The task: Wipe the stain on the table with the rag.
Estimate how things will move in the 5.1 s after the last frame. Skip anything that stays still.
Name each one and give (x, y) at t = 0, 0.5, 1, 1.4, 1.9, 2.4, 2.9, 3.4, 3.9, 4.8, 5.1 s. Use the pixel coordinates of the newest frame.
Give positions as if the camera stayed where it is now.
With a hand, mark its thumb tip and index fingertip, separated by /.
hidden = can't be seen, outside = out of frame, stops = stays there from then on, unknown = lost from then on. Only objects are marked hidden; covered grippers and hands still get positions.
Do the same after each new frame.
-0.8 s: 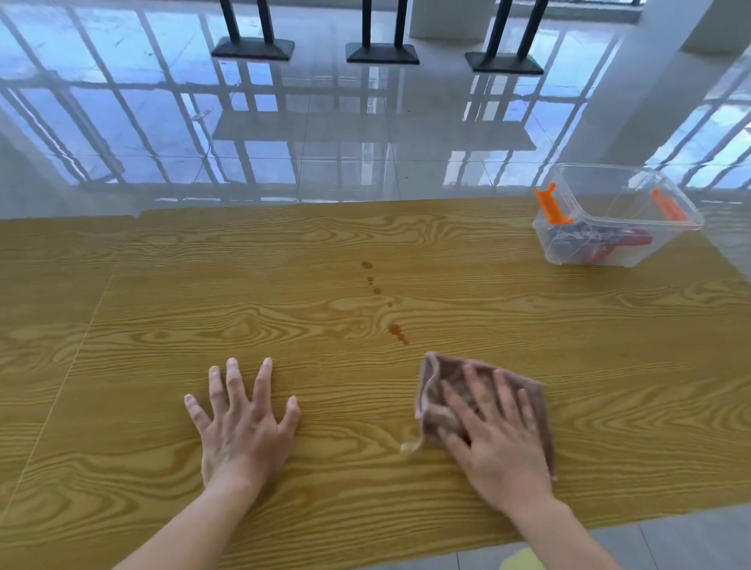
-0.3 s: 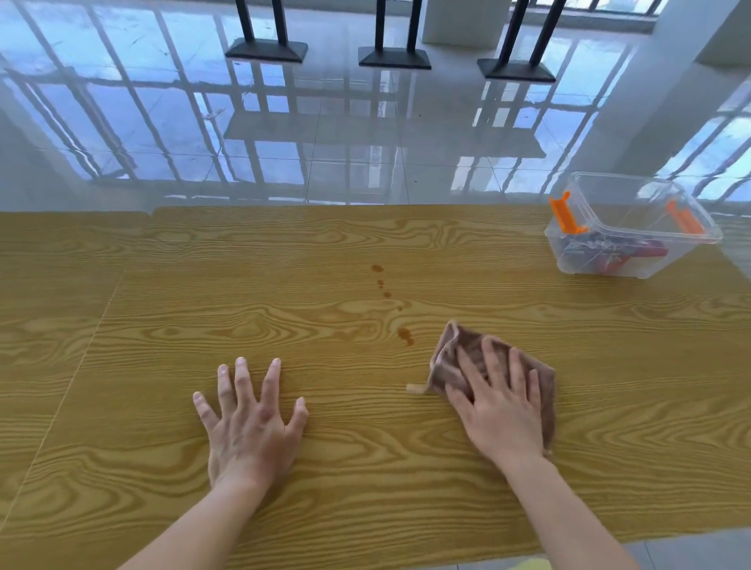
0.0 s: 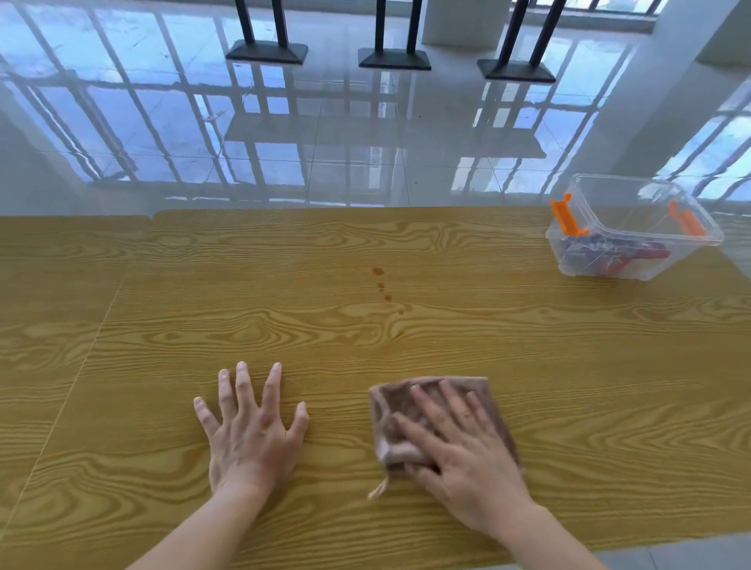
brown rag: (440, 423) (439, 407) (461, 351) (432, 393) (433, 353) (440, 335) (437, 309) (432, 290) (426, 280) (418, 313) (407, 327)
left hand: (301, 403)/(274, 364) (300, 403)/(275, 367) (292, 403)/(274, 370) (293, 405)/(274, 371) (295, 406)/(275, 374) (289, 361)/(274, 323) (290, 364)/(276, 330) (280, 362)/(276, 334) stops
right hand: (410, 462)/(403, 409) (407, 435)/(399, 388) (425, 360)/(427, 327) (405, 431)/(393, 387) (405, 372)/(399, 337) (404, 352)/(406, 316) (398, 311)/(409, 285) (389, 288)/(401, 266) (385, 275)/(397, 254) (433, 284)/(421, 274) (401, 343)/(394, 315)

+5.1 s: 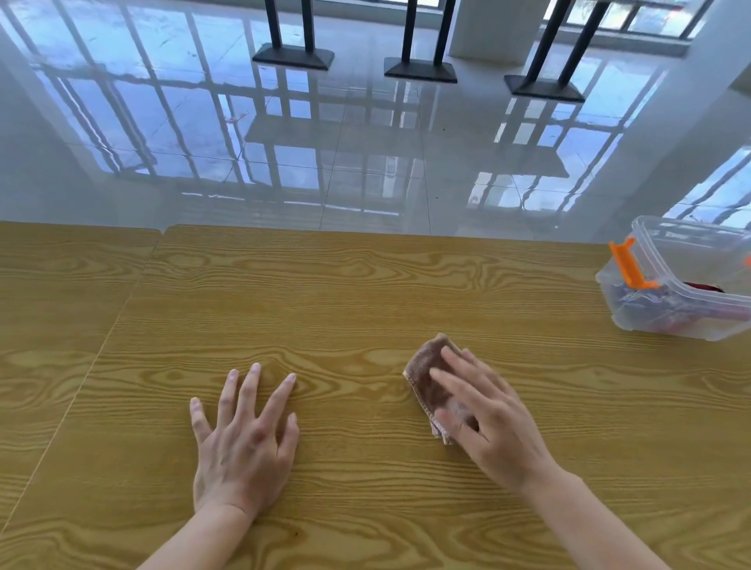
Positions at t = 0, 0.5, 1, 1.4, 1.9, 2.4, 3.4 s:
brown rag: (446, 389) (395, 340) (385, 339) (358, 318) (263, 391) (221, 369) (178, 340)
left hand: (292, 420)/(291, 382) (293, 419)/(290, 381) (198, 436)/(206, 391) (184, 443)/(188, 396) (169, 441)/(169, 389) (190, 410)/(192, 374) (143, 355)/(142, 317)
right hand: (439, 410)/(431, 371) (351, 342)/(355, 308) (346, 328)/(358, 299) (322, 309)/(329, 281) (259, 422)/(259, 358) (222, 402)/(222, 354) (178, 354)/(190, 314)

